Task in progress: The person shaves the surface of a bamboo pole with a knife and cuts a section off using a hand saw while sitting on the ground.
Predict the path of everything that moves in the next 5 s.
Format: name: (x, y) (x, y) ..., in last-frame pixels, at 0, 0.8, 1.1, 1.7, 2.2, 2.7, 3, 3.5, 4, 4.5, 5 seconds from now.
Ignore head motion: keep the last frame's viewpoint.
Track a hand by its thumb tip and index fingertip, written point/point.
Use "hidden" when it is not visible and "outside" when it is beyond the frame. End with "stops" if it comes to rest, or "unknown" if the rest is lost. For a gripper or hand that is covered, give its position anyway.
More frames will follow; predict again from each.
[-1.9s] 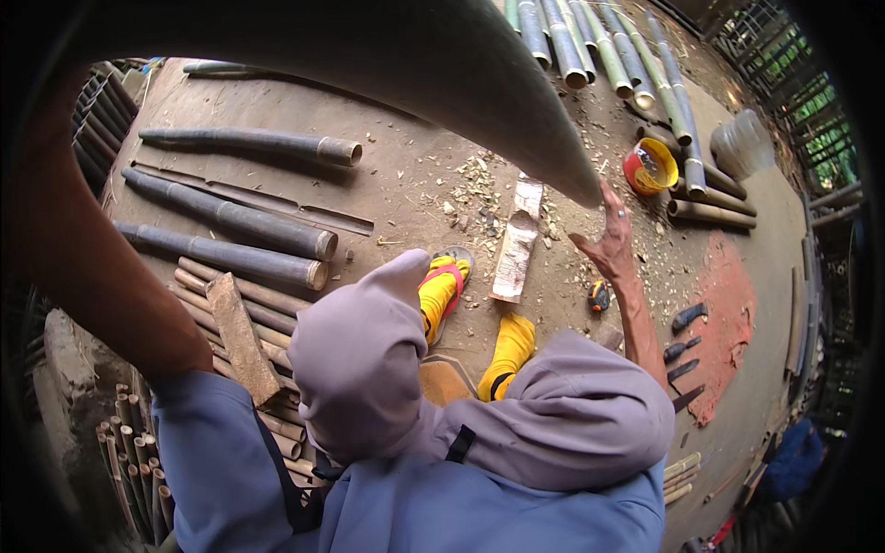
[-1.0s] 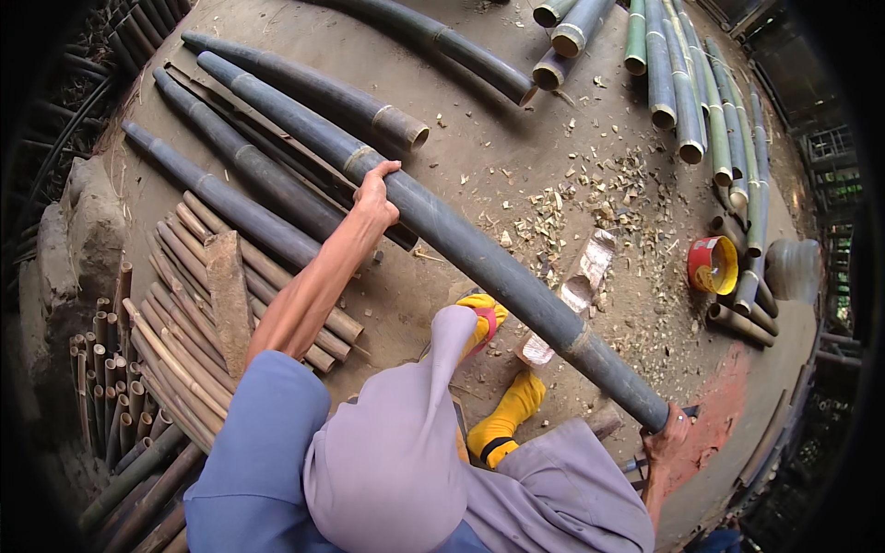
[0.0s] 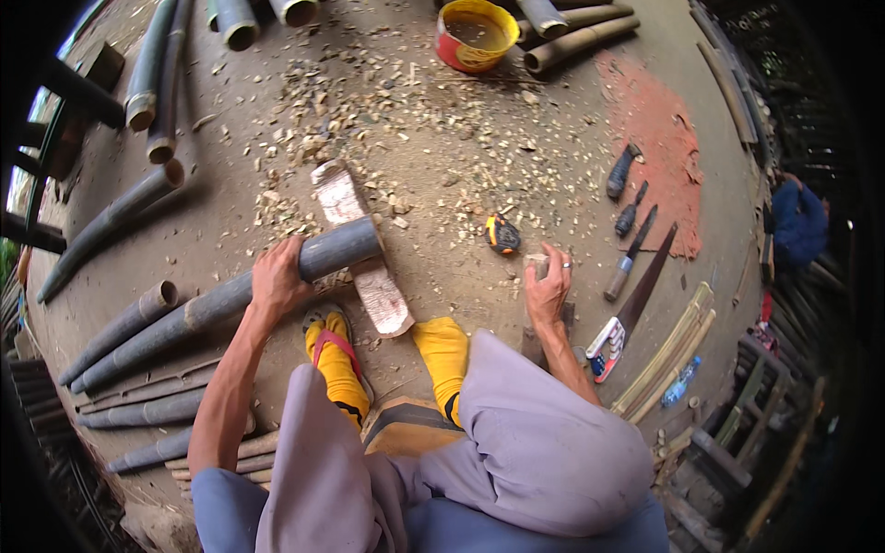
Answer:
long dark bamboo pole: (214, 304) (216, 320) (208, 329) (207, 332) (203, 336) (209, 330) (208, 331) (209, 330) (209, 333) (206, 330) (212, 336)
machete with grey handle: (633, 250) (597, 186) (400, 230) (398, 244) (394, 246) (398, 247) (397, 247) (402, 244) (398, 241) (396, 246) (392, 248)
left hand: (305, 280)/(304, 245) (329, 305)/(322, 266) (331, 289)/(328, 266) (326, 300)/(319, 271) (319, 308)/(305, 281) (319, 302)/(305, 278) (316, 303)/(303, 279) (316, 304)/(305, 280) (314, 299)/(305, 280) (314, 307)/(303, 284) (312, 318)/(298, 292)
right hand: (533, 264)/(546, 245) (586, 254)/(603, 237) (466, 261)/(463, 238) (459, 269)/(460, 247) (458, 268)/(450, 245) (465, 266)/(457, 241) (464, 262)/(458, 239) (466, 261)/(459, 237) (466, 259)/(458, 236) (464, 262)/(454, 238) (461, 269)/(455, 247)

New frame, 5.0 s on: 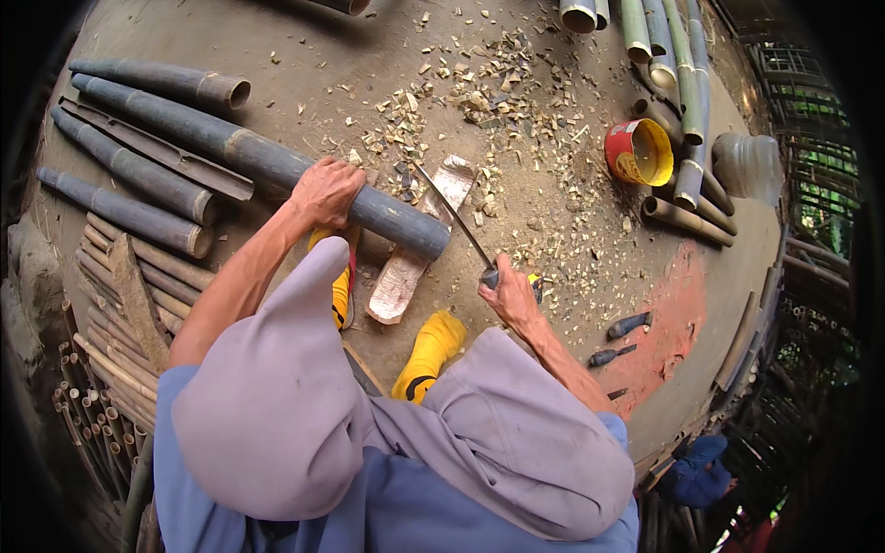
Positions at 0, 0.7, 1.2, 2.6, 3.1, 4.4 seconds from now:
machete with grey handle: (466, 232) (470, 248) (440, 224) (447, 228) (449, 203) (463, 233)
left hand: (342, 218)/(353, 189) (340, 213)/(353, 185) (339, 214)/(352, 194) (344, 228)/(372, 185) stops
right hand: (484, 288)/(496, 270) (476, 281)/(491, 264) (465, 284)/(484, 266) (477, 281)/(490, 264) (465, 273)/(488, 255) (470, 277)/(491, 258)

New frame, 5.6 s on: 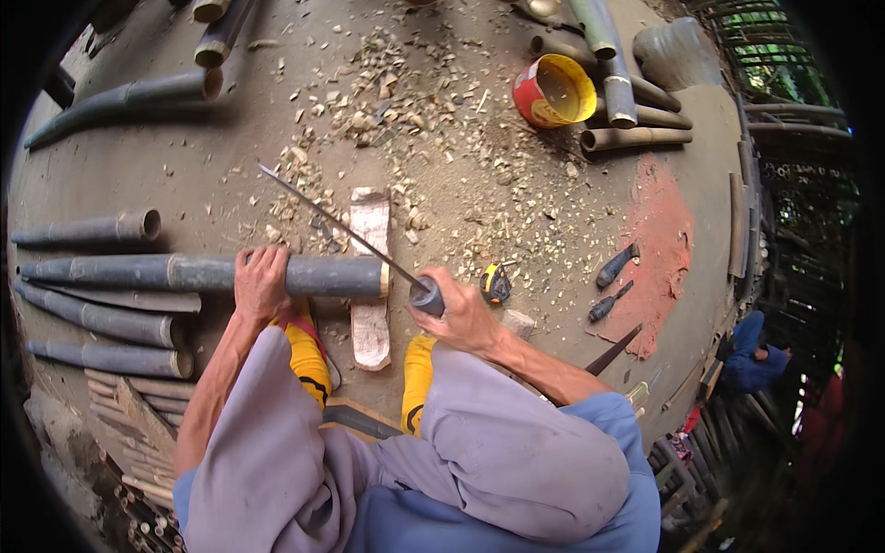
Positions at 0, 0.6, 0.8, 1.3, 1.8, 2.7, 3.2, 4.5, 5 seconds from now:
machete with grey handle: (362, 242) (401, 251) (382, 219) (387, 254) (379, 249) (381, 240) (391, 245) (380, 229) (392, 260)
right hand: (414, 308)/(423, 275) (442, 294)/(453, 275) (426, 302)/(439, 275) (434, 298)/(444, 277) (428, 305)/(441, 279) (421, 310)/(437, 282) (429, 294)/(444, 274) (419, 305)/(437, 281) (425, 310)/(441, 286)

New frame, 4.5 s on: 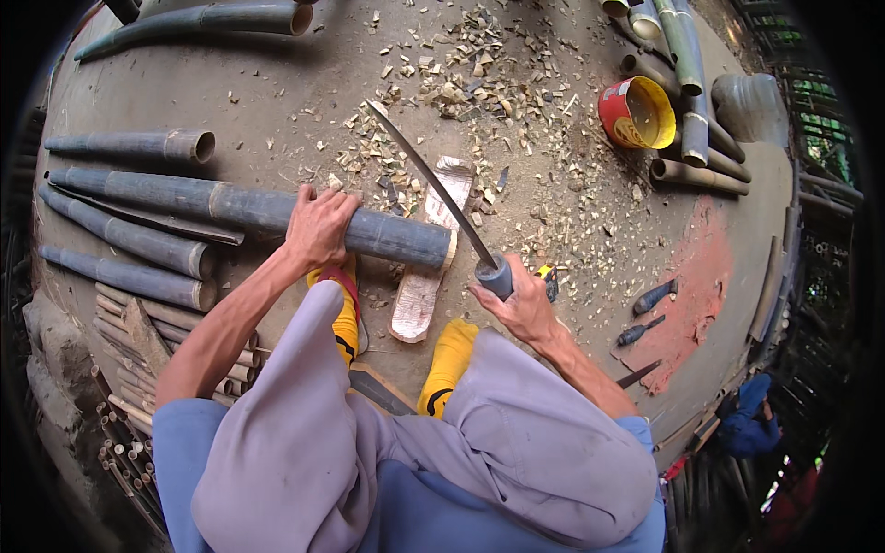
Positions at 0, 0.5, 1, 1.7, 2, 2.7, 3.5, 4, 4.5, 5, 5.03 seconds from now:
long dark bamboo pole: (239, 205) (239, 205) (221, 206) (222, 194) (222, 194) (222, 194) (249, 191) (397, 235) (457, 231) (513, 235) (517, 241)
machete with grey handle: (448, 200) (453, 235) (457, 218) (468, 206) (462, 205) (464, 214) (567, 299) (598, 366) (574, 346) (591, 346) (590, 346)
split bamboo strip: (145, 216) (145, 216) (145, 216) (94, 253) (67, 320) (131, 363) hidden hidden hidden hidden hidden
left hand: (336, 245)/(355, 206) (341, 231)/(353, 205) (344, 240)/(351, 205) (155, 225)/(160, 231) (118, 298)/(122, 304) (186, 361)/(180, 374) (241, 208)/(253, 174) (411, 262)/(439, 217) (276, 217)/(291, 175) (489, 256)/(522, 211) (496, 261)/(533, 215)
right hand: (472, 286)/(493, 266) (476, 293)/(496, 271) (482, 278)/(498, 266) (486, 277)/(501, 269) (481, 274)/(497, 266) (476, 276)/(495, 266) (500, 349)/(518, 350) (522, 368)/(529, 368) (505, 362)/(513, 366) (519, 356)/(525, 362) (518, 356)/(523, 362)

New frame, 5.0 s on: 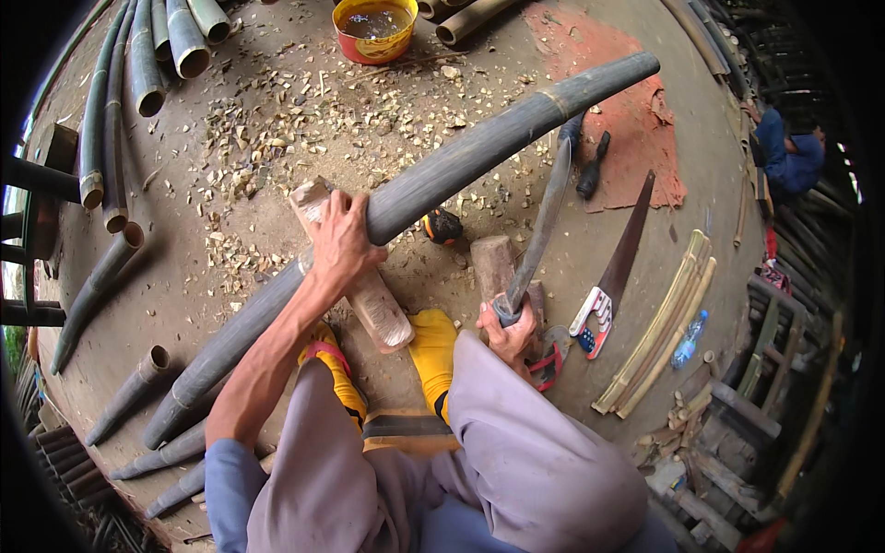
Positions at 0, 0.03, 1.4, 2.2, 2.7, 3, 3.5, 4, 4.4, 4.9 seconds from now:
long dark bamboo pole: (366, 221) (372, 223) (381, 245) (352, 233) (358, 226) (381, 196) (388, 204) stops
machete with grey handle: (542, 232) (541, 233) (512, 172) (472, 211) (450, 214) (411, 217) (413, 196) (434, 169) (385, 221) (374, 234)
left hand: (371, 253)/(358, 197) (379, 251)/(366, 191) (229, 379)/(211, 349) (339, 297)/(307, 237) (266, 386)/(246, 346) (300, 350)/(275, 306) (255, 403)/(235, 380) stops
right hand: (480, 303)/(496, 302) (479, 304)/(495, 304) (454, 201)/(464, 199) (428, 294)/(448, 286) (431, 294)/(452, 278) (417, 282)/(426, 280) (423, 226)/(423, 235) (426, 216)/(426, 228) (417, 234)/(419, 245) (391, 290)/(384, 246)

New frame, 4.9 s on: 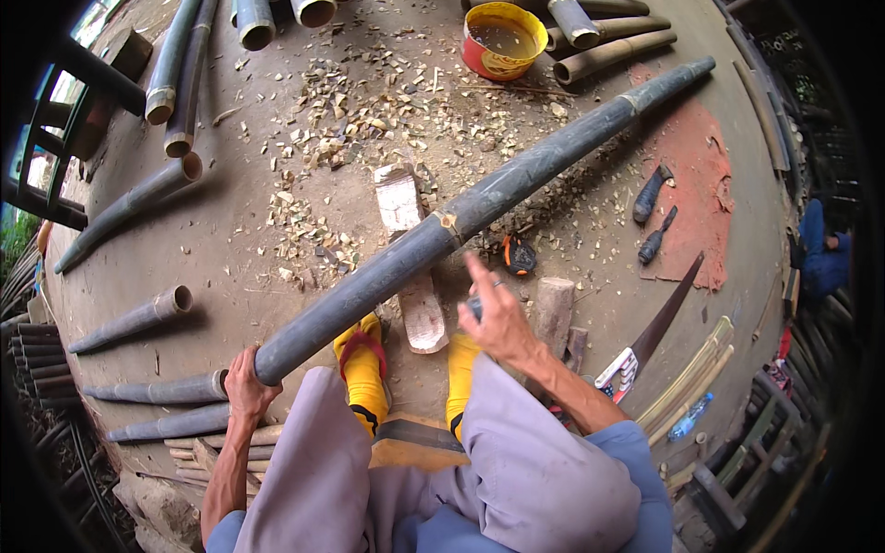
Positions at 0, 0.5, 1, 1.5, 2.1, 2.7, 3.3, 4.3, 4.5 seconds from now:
machete with grey handle: (458, 245) (481, 210) (451, 213) (440, 232) (506, 189) (457, 208) (419, 260) (474, 197) (497, 175)
left hand: (272, 378)/(259, 350) (275, 380)/(262, 349) (277, 371)/(265, 341) (281, 376)/(268, 342) (282, 375)/(269, 338) (283, 377)/(271, 343) (286, 380)/(275, 345) (290, 385)/(279, 348) (294, 380)/(279, 345)
right hand: (459, 303)/(466, 259) (472, 290)/(480, 243) (469, 290)/(478, 242) (463, 295)/(468, 248) (484, 272)/(499, 223) (473, 279)/(486, 230) (473, 290)/(479, 240) (484, 262)/(496, 213) (482, 262)/(496, 211)

